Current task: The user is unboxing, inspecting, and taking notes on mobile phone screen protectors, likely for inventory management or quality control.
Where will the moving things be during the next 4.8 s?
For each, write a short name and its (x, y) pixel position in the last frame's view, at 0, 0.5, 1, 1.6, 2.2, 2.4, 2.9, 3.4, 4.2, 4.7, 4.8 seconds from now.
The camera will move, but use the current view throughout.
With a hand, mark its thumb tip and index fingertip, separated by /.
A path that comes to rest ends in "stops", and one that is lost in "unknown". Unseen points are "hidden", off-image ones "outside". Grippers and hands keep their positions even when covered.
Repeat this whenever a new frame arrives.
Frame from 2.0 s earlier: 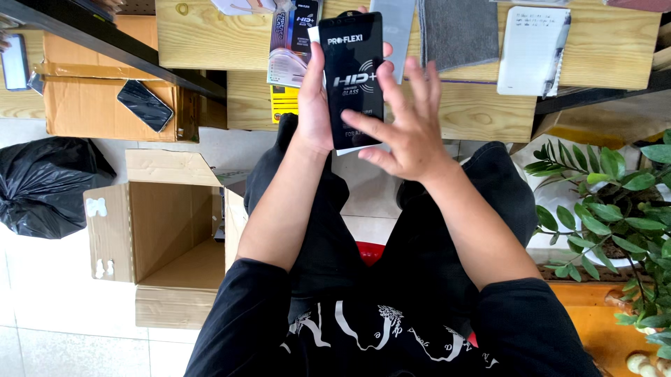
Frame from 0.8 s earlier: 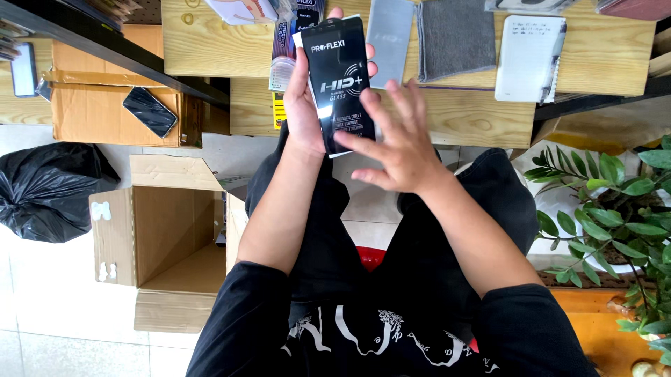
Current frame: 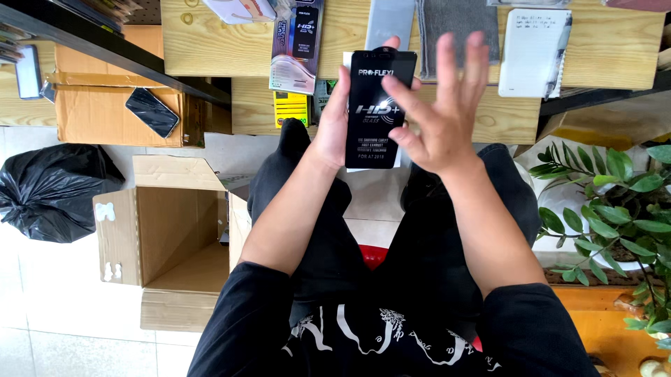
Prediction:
black Pro-Flexi glass screen protector: (377, 108) (374, 107) (382, 114) (392, 128) (387, 123) (384, 118) (384, 120) (381, 121) (340, 89) (328, 88) (329, 90)
white translucent sleeve: (367, 109) (365, 108) (379, 116) (385, 129) (381, 124) (376, 121) (378, 122) (358, 118) (331, 93) (336, 97) (337, 98)
left hand: (342, 68)/(395, 44) (339, 66)/(394, 43) (355, 72)/(405, 54) (370, 84)/(424, 79) (367, 84)/(406, 74) (352, 79)/(410, 94) (351, 80)/(402, 57) (359, 79)/(396, 46) (300, 50)/(328, 21) (281, 48)/(346, 32) (283, 49)/(347, 34)
right hand: (396, 136)/(388, 78) (369, 161)/(350, 109) (412, 136)/(422, 68) (397, 146)/(376, 82) (378, 149)/(372, 81) (399, 128)/(400, 57) (411, 122)/(428, 50) (366, 157)/(360, 92) (339, 200)/(320, 157) (375, 190)/(354, 157) (389, 181)/(375, 148)

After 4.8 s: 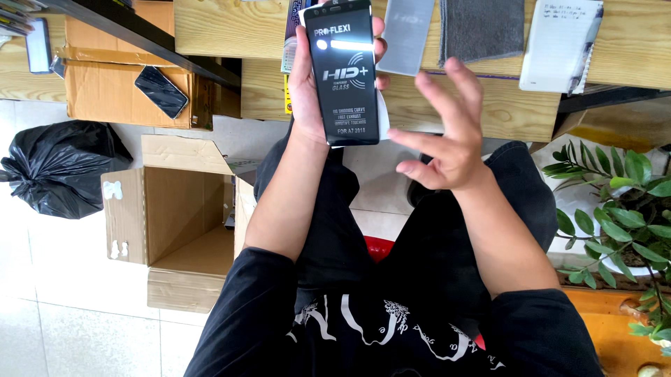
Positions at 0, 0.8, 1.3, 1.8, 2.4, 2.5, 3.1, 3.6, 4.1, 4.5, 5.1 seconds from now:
black Pro-Flexi glass screen protector: (344, 73) (334, 61) (390, 76) (459, 47) (473, 48) (471, 45) (510, 37) (521, 44) (499, 43) (492, 42) (485, 42)
white translucent sleeve: (352, 82) (348, 69) (371, 83) (362, 72) (376, 53) (394, 66) (457, 127) (393, 76) stops
left hand: (298, 28)/(367, 14) (289, 25)/outside (374, 57)/(384, 16) (351, 40)/(351, 5) (395, 63)/(371, 15) (402, 84)/(390, 24) (454, 128)/(484, 92) (411, 89)/(398, 34) (406, 73)/(392, 35) (406, 77)/(396, 38) (408, 77)/(399, 39)
right hand: (402, 171)/(389, 136) (381, 160)/(374, 125) (380, 115)/(422, 45) (490, 66)/(448, 49) (515, 50)/(453, 35) (512, 46)/(446, 35) (556, 42)/(474, 24) (567, 51)/(511, 18) (539, 57)/(473, 34) (530, 53)/(469, 31) (529, 43)/(467, 20)

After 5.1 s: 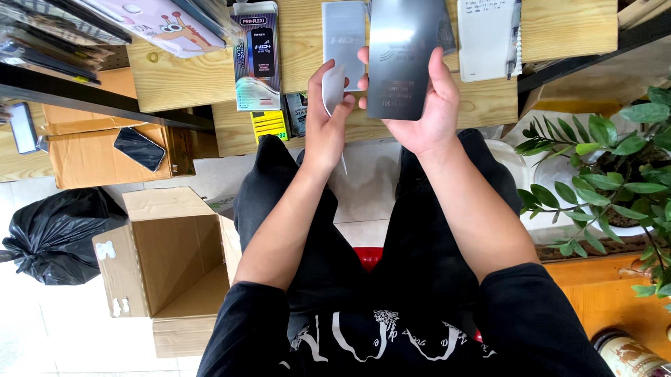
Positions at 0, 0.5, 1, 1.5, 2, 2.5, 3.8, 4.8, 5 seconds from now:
black Pro-Flexi glass screen protector: (402, 54) (404, 54) (397, 60) (342, 77) (343, 89) (341, 93) (356, 89) (432, 57) (426, 59)
white translucent sleeve: (333, 96) (334, 94) (329, 94) (328, 122) (322, 121) (317, 121) (325, 111) (352, 129) (361, 135)
left hand: (347, 96)/(333, 64) (349, 96)/(334, 64) (341, 91)/(331, 64) (315, 84)/(326, 64) (304, 76)/(338, 70) (301, 79)/(338, 74) (328, 85)/(322, 52) (373, 120)/(367, 117) (381, 131)/(373, 128)
right hand: (438, 49)/(382, 38) (438, 55)/(381, 45) (429, 67)/(371, 58) (336, 111)/(367, 59) (378, 91)/(375, 80) (376, 95)/(375, 83) (384, 88)/(363, 77) (473, 43)/(413, 27) (466, 45)/(408, 30)

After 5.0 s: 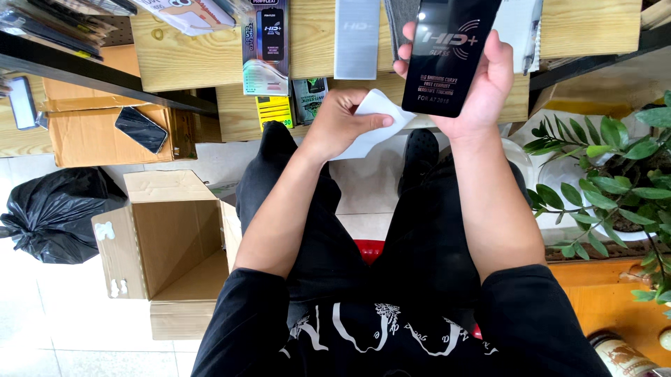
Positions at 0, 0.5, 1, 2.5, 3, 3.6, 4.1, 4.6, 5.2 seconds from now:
black Pro-Flexi glass screen protector: (447, 47) (420, 58) (415, 56) hidden hidden hidden hidden hidden hidden
white translucent sleeve: (372, 125) (380, 137) (390, 146) (351, 83) (261, 53) (258, 47) (267, 47) (257, 54) (257, 54)
white translucent sleeve: (356, 34) (356, 34) (356, 34) (356, 34) (356, 34) (344, 53) (348, 48) (302, 82) (277, 107)
left hand: (393, 121)/(385, 118) (401, 127)/(402, 123) (399, 125)/(401, 124) (338, 78)/(329, 52) (243, 69)/(244, 42) (240, 68)/(235, 34) (238, 72)/(232, 29) (308, 39)/(368, 49) (293, 73)/(368, 61)
right hand: (490, 34)/(429, 15) (456, 50)/(399, 27) (442, 65)/(409, 25) (367, 93)/(365, 91) (351, 95)/(371, 54) (372, 75)/(380, 60) (373, 73)/(384, 50) (361, 108)/(362, 96) (351, 132)/(351, 140)

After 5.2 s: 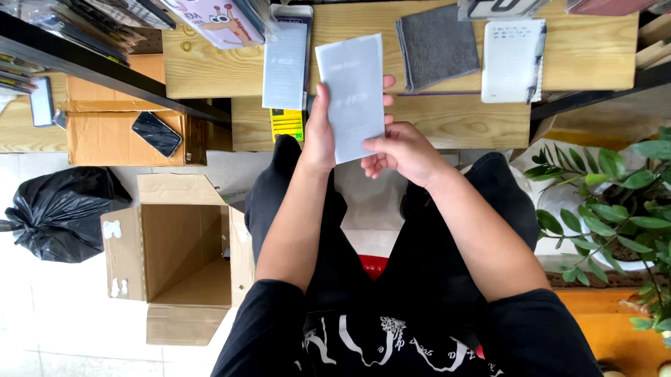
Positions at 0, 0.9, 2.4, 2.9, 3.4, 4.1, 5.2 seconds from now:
white translucent sleeve: (352, 98) (348, 104) (378, 108) (361, 108) (305, 92) (342, 102) (294, 106)
black Pro-Flexi glass screen protector: hidden (363, 64) (389, 132) (380, 124) (342, 103) (375, 123) (321, 98)
left hand: (316, 86)/(385, 79) (330, 92)/(394, 85) (362, 103)/(419, 107) (354, 98)/(395, 106) (309, 78)/(355, 73) (350, 95)/(392, 102) (279, 73)/(344, 64)
right hand: (364, 144)/(364, 152) (413, 104)/(404, 101) (445, 103)/(426, 61) (407, 131)/(386, 83) (360, 176)/(338, 130) (396, 131)/(402, 68) (343, 200)/(319, 162)

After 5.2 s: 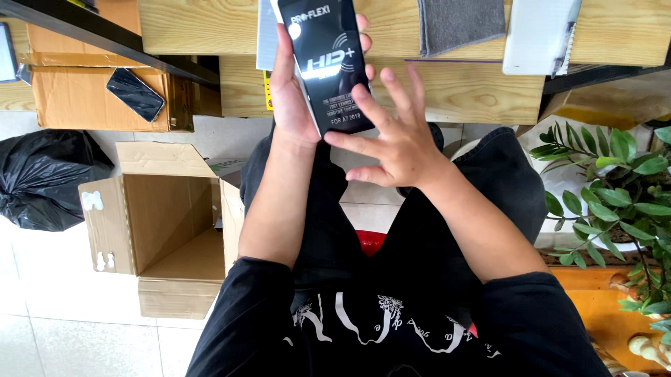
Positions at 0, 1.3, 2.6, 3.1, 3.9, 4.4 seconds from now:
white translucent sleeve: (312, 71) (367, 61) (406, 79) (402, 81) (392, 77) (361, 51)
black Pro-Flexi glass screen protector: (328, 61) (375, 84) (396, 107) (398, 105) (389, 102) (366, 90)
left hand: (280, 26)/(357, 19) (337, 48)/(406, 56) (379, 64)/(419, 81) (375, 65)/(409, 63) (364, 63)/(413, 75) (331, 42)/(391, 56)
right hand: (348, 180)/(324, 136) (376, 157)/(348, 103) (422, 112)/(421, 33) (405, 119)/(393, 45) (418, 119)/(416, 46) (369, 149)/(356, 87)

